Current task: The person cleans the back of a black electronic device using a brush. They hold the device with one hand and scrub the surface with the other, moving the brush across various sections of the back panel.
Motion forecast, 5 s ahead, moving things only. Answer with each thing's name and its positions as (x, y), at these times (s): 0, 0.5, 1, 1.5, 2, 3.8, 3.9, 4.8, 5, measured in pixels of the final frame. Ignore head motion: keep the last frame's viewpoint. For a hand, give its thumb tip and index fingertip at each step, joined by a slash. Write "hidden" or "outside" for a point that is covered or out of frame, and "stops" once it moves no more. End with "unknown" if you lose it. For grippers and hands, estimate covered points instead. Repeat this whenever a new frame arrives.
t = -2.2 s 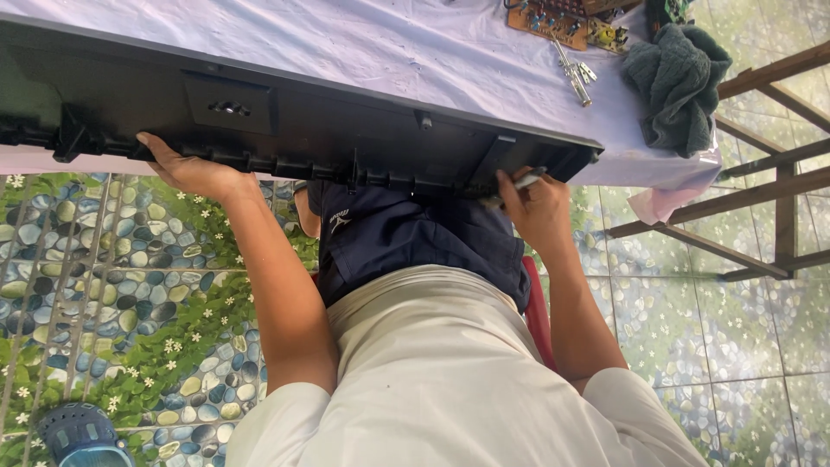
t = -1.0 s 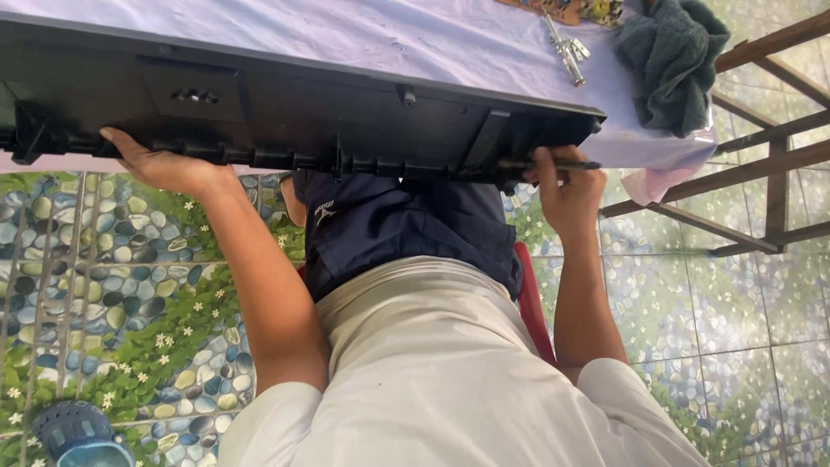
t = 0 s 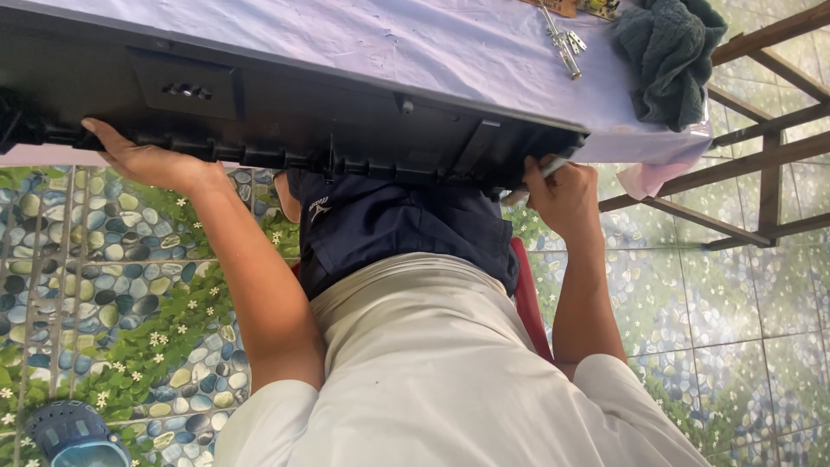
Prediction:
long black plastic device casing: (174, 90) (172, 93) (207, 100) (296, 127) (378, 102) (436, 8) (417, 11) stops
small paintbrush: (537, 179) (597, 162) (509, 134) (543, 127) (650, 105) (739, 53) (737, 49) (527, 85) (527, 95)
left hand: (97, 127)/(92, 119) (101, 141)/(99, 126) (132, 129)/(147, 153) (247, 159)/(245, 171) (275, 157)/(251, 148) unknown
right hand: (531, 162)/(537, 201) (581, 142)/(574, 154) (494, 104)/(514, 76) (537, 111)/(539, 107) (651, 91)/(651, 82) (729, 25)/(733, 24) (721, 29)/(730, 25) (517, 84)/(514, 81) (525, 87)/(514, 97)

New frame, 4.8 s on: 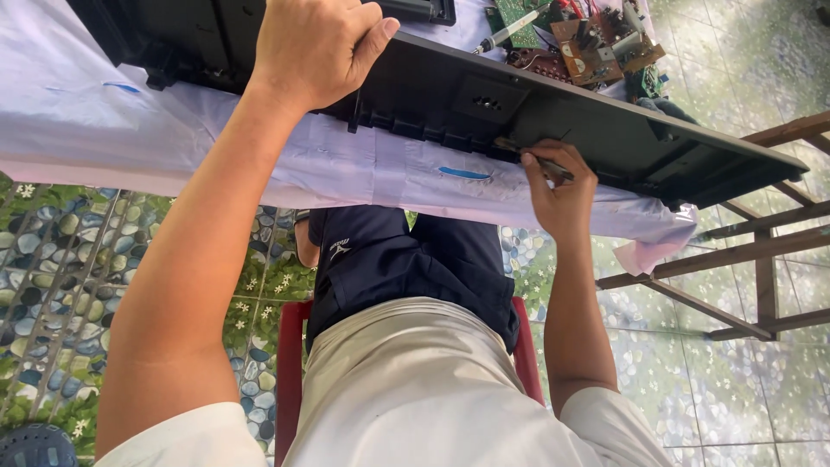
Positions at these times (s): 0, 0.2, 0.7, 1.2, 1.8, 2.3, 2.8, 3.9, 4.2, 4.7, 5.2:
small paintbrush: (536, 158) (535, 166) (521, 148) (521, 138) (488, 135) (490, 133) (469, 125) (508, 148) (524, 135) (525, 142) (551, 160)
right hand: (527, 157)/(525, 155) (534, 160)/(524, 167) (522, 143)/(513, 151) (522, 130)/(526, 138) (483, 126)/(480, 152) (486, 117)/(489, 138) (460, 115)/(466, 134) (514, 139)/(507, 145) (528, 142)/(527, 137) (528, 151)/(525, 146) (553, 168)/(553, 160)

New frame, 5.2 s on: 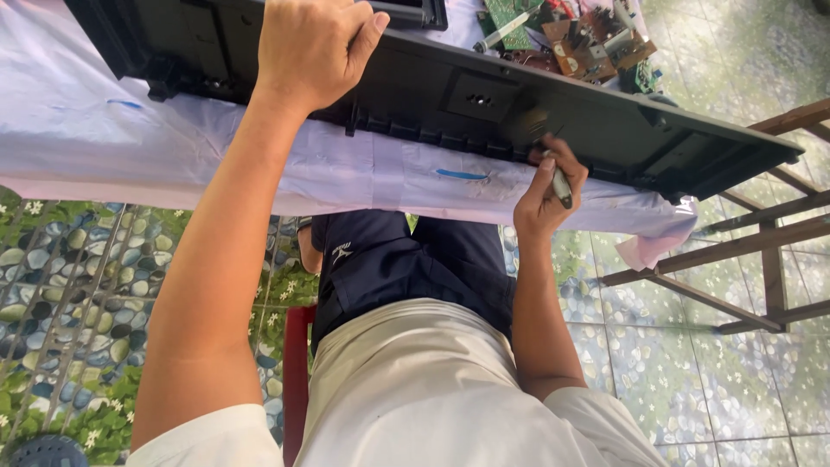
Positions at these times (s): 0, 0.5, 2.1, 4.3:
small paintbrush: (549, 158) (563, 168) (596, 175) (384, 110)
right hand: (550, 165)/(551, 158) (581, 159)/(558, 164) (603, 155)/(594, 166) (381, 84)/(382, 108)

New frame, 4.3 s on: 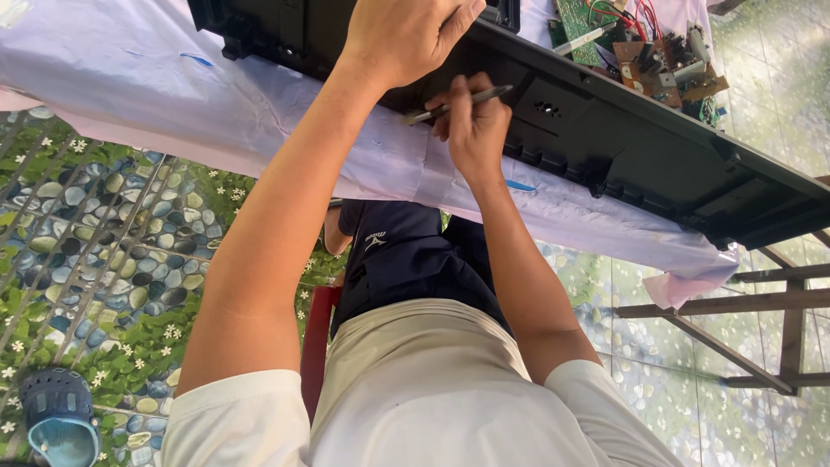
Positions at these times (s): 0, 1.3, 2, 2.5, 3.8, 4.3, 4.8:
long black plastic device casing: (516, 99) (509, 94) (515, 96) (520, 98) (518, 80) outside (607, 69)
small paintbrush: (456, 104) hidden hidden hidden hidden hidden (538, 191)
right hand: (461, 76)/(454, 101) (361, 47)/(373, 74) (296, 45)/(302, 55) (330, 80)/(327, 74) (646, 142)/(647, 125) outside (583, 108)/(573, 131)

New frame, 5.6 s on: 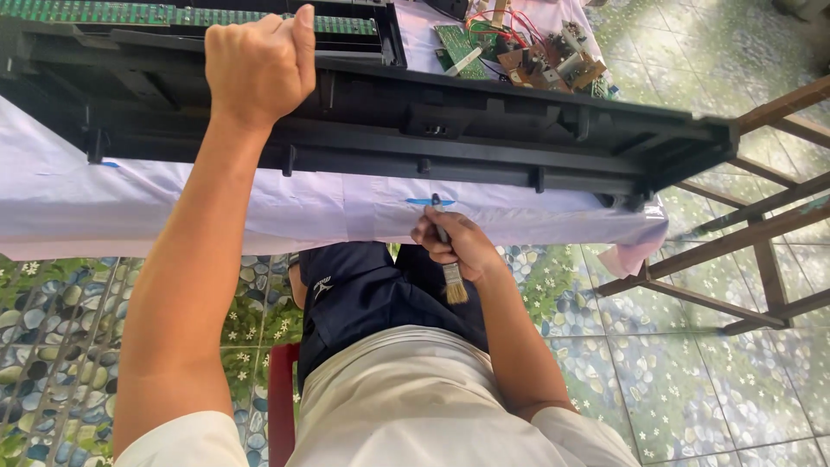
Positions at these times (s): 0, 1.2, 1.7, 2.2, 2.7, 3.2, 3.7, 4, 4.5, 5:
long black plastic device casing: (402, 121) (401, 143) (400, 142) (398, 141) (397, 143) (391, 142) (388, 140) (389, 141) (381, 140) (377, 147)
small paintbrush: (446, 253) (446, 195) (408, 189) (358, 169) (333, 149) (296, 163) (276, 165) (262, 159) (165, 161) (120, 142)
left hand: (307, 13)/(285, 60) (299, 51)/(283, 82) unknown
right hand: (430, 206)/(422, 227) (451, 194)/(446, 204) (417, 180)/(408, 195) (365, 152)/(367, 160) (327, 146)/(334, 153) (294, 149)/(296, 157) (262, 159)/(264, 160) (245, 159)/(241, 147) (195, 151)/(190, 142) (117, 140)/(125, 141)

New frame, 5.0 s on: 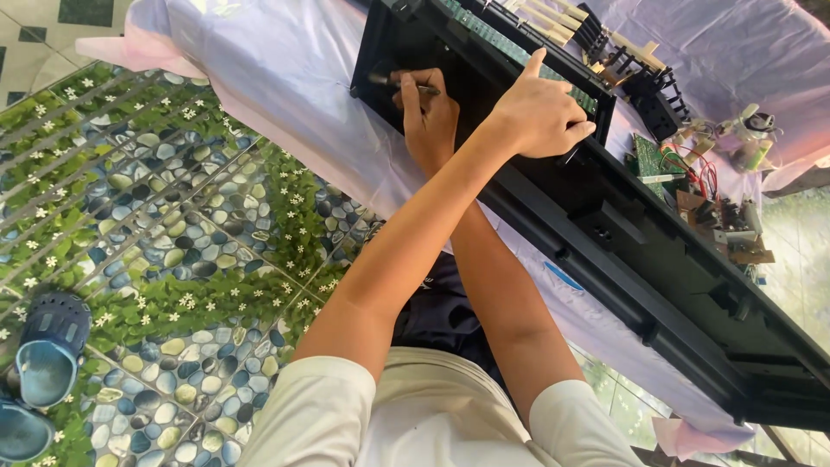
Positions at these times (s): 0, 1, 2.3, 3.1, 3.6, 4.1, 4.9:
small paintbrush: (403, 83) (387, 93) (414, 115) (421, 122) (436, 113) (406, 78) (418, 100)
left hand: (597, 125)/(564, 144) (598, 125)/(574, 138) (601, 111)/(547, 135) stops
right hand: (406, 81)/(404, 83) (395, 83)/(392, 90) (425, 103)/(418, 110) (435, 107)/(428, 116) (446, 107)/(439, 109) (411, 73)/(408, 77) (425, 92)/(419, 98)

